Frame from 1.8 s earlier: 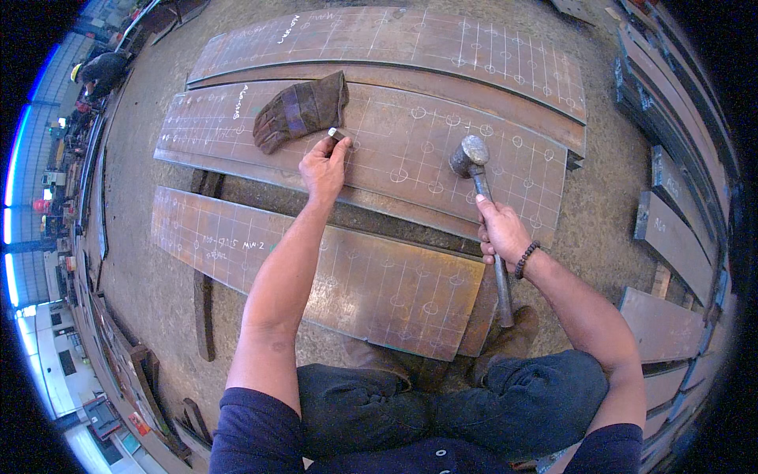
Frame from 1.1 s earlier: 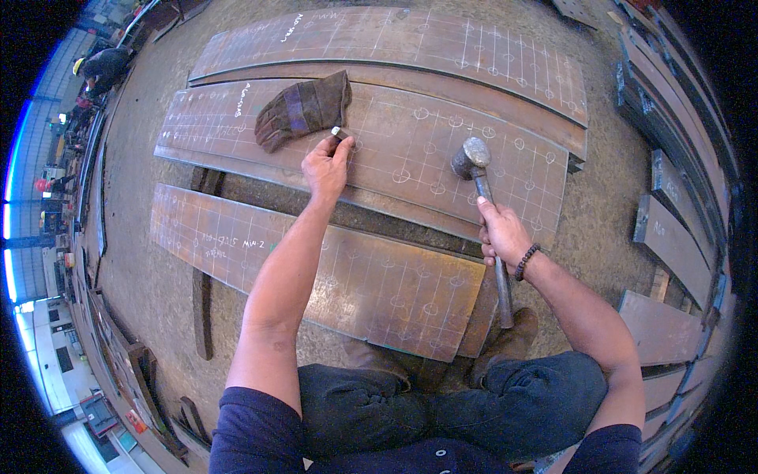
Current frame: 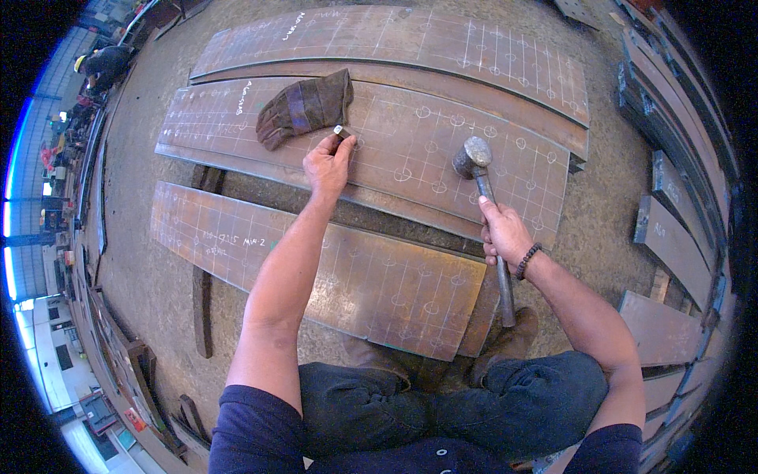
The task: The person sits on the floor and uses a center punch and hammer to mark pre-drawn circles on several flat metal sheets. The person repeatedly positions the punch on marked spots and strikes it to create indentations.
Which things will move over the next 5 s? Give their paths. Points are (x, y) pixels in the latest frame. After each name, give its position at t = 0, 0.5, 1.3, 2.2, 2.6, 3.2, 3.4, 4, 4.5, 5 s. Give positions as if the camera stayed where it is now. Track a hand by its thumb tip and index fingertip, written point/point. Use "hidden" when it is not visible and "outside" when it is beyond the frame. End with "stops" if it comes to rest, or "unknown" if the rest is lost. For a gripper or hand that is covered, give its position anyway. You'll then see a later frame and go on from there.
steel hammer: (484, 188) (429, 158) (442, 174) (442, 206) (447, 207) (461, 205) (457, 207) stops
metal center punch: (340, 133) (355, 135) (306, 113) (271, 114) (241, 268) (277, 137) (290, 130) stops
brown leather work glove: (306, 108) (306, 108) (309, 101) (309, 103) (281, 231) (337, 292) stops
left hand: (352, 139)/(345, 138) (360, 142)/(352, 134) (311, 117)/(298, 111) (288, 117)/(274, 120) (258, 273)/(250, 260) (289, 138)/(289, 139) (302, 132)/(300, 133) stops
right hand: (484, 197)/(482, 220) (432, 177)/(449, 195) (448, 188)/(456, 218) (446, 219)/(459, 231) (449, 219)/(463, 232) (462, 217)/(479, 231) (458, 220)/(474, 237) stops

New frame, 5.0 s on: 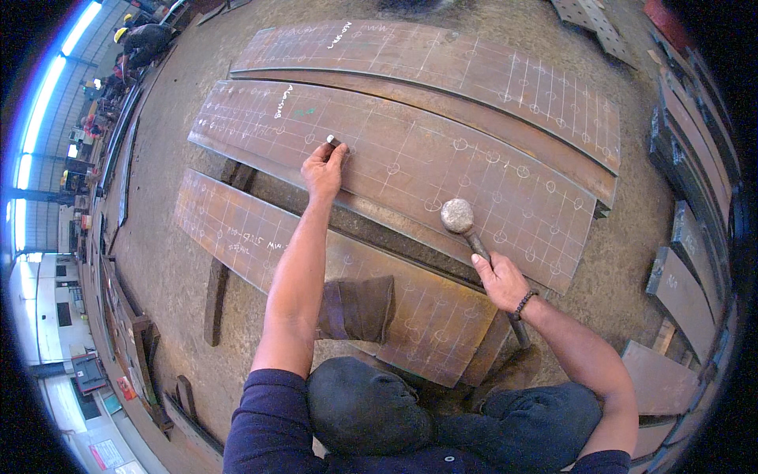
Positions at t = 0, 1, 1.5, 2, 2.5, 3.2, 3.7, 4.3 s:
steel hammer: (476, 244) (473, 233) (354, 66) (402, 173) (407, 185) stops
metal center punch: (333, 141) (341, 144) (351, 144) (330, 136) (295, 131) (297, 132) stops
left hand: (342, 146)/(336, 145) (347, 149)/(340, 145) (355, 151)/(348, 144) (338, 142)/(338, 139) (302, 131)/(302, 132) (304, 133)/(300, 134) stops
right hand: (475, 256)/(488, 272) (474, 247)/(491, 260) (350, 118)/(362, 129) (404, 182)/(418, 210) (409, 195)/(422, 219) (409, 196)/(426, 216) (409, 195)/(425, 221) (401, 198)/(424, 215)

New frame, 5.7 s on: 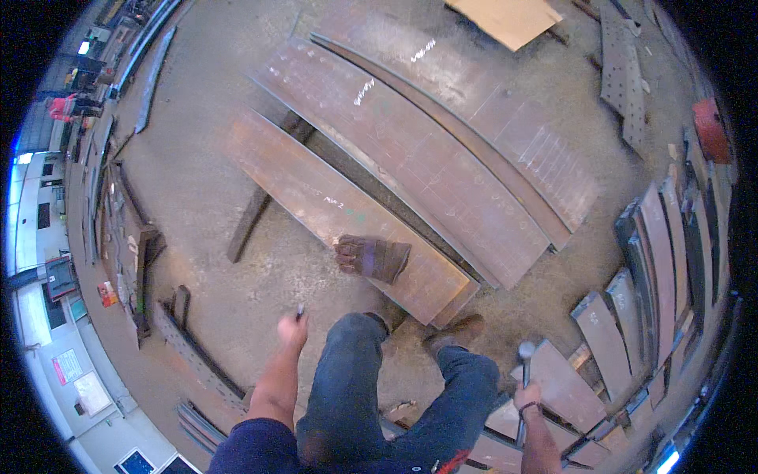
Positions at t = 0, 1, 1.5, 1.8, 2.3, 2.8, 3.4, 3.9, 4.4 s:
steel hammer: (526, 372) (543, 426) (400, 396) (338, 370) (226, 179) (244, 356) (209, 293) (187, 235) (254, 142)
metal center punch: (300, 313) (217, 388) (187, 391) (123, 342) (100, 235) (106, 145) (161, 35) (159, 86) (241, 99)
left hand: (306, 317)/(299, 315) (224, 395)/(223, 387) (185, 389)/(186, 389) (122, 343)/(126, 344) (100, 292)/(99, 296) (108, 142)/(110, 146) (157, 39)/(161, 40) (155, 93)/(161, 88) (236, 103)/(242, 99)
right hand: (519, 382)/(523, 388) (523, 427)/(528, 435) (359, 441)/(372, 451) (304, 382)/(317, 388) (202, 190)/(229, 208) (236, 339)/(234, 353) (132, 294)/(135, 306) (184, 231)/(175, 237) (251, 143)/(241, 145)

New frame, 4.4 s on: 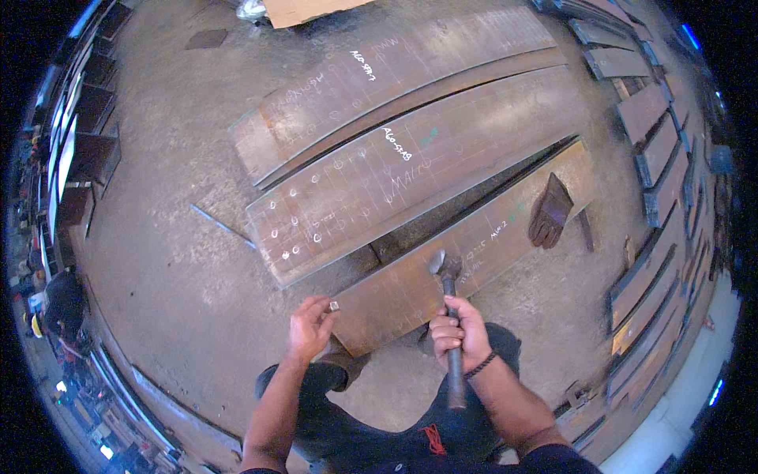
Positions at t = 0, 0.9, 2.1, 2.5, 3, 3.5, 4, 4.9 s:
steel hammer: (449, 292) (455, 240) (495, 262) stops
metal center punch: (332, 307) (339, 291) (404, 157) (407, 154) stops
left hand: (335, 317)/(331, 306) (345, 298)/(338, 291) (417, 161)/(407, 160) stops
right hand: (449, 296)/(446, 311) (461, 253)/(461, 267) (494, 275)/(493, 284) stops

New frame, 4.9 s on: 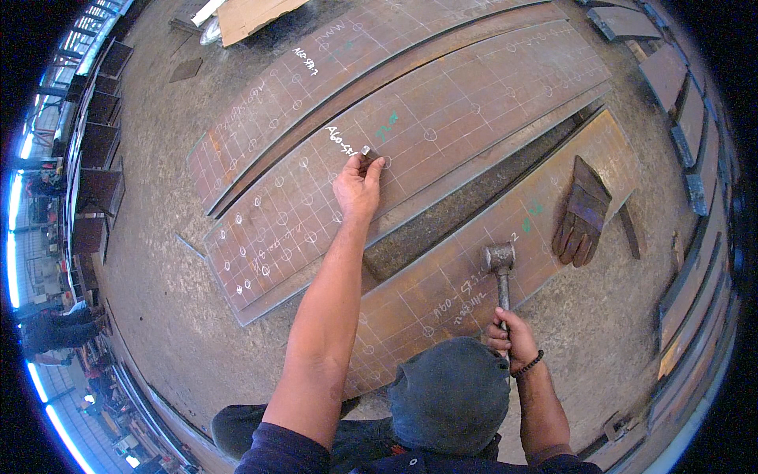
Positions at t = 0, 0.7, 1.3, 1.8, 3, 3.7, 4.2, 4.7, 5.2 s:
steel hammer: (503, 288) (493, 248) (429, 168) (460, 209) (457, 209) (458, 208) (458, 208) (444, 218) (395, 208)
metal center punch: (368, 153) (381, 154) (384, 157) (323, 195) (321, 213) (320, 210) (322, 210) (330, 212) (338, 209)
left hand: (381, 160)/(370, 159) (387, 162)/(377, 155) (390, 164)/(380, 156) (337, 197)/(335, 196) (332, 217)/(327, 218) (333, 214)/(326, 217) (332, 215)/(327, 216) (337, 216)/(328, 212) (342, 216)/(333, 210)
right hand: (501, 308)/(499, 321) (492, 271)/(496, 278) (436, 188)/(453, 198) (462, 221)/(463, 246) (462, 220)/(458, 248) (462, 220)/(458, 247) (462, 219)/(458, 248) (443, 236)/(455, 250) (375, 240)/(391, 225)

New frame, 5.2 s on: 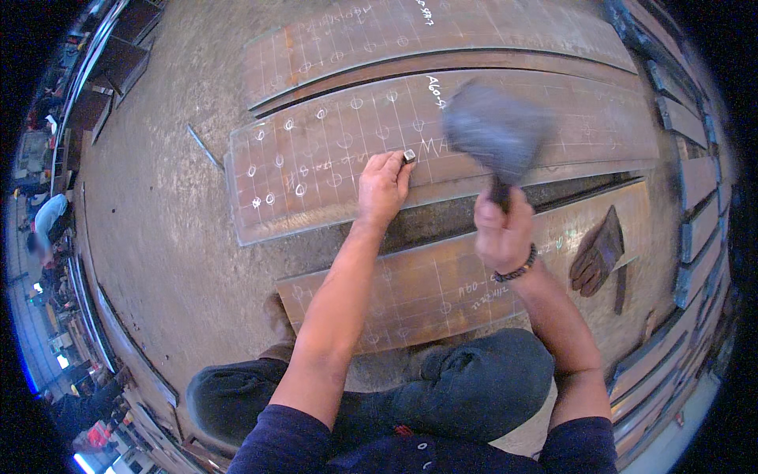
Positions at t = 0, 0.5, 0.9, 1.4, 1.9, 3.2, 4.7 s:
steel hammer: (499, 178) (487, 190) (488, 192) (487, 192) (487, 191) (488, 148) (480, 176)
metal center punch: (409, 156) (367, 139) (369, 86) (395, 102) (401, 111) (415, 116) (372, 84)
left hand: (410, 165)/(403, 155) (381, 143)/(374, 147) (381, 90)/(375, 94) (404, 109)/(395, 113) (412, 121)/(401, 118) (418, 125)/(411, 114) (383, 91)/(374, 93)
right hand: (473, 198)/(482, 191) (488, 201)/(482, 225) (490, 204)/(480, 228) (489, 206)/(480, 231) (490, 205)/(480, 231) (491, 179)/(496, 189) (483, 190)/(473, 214)

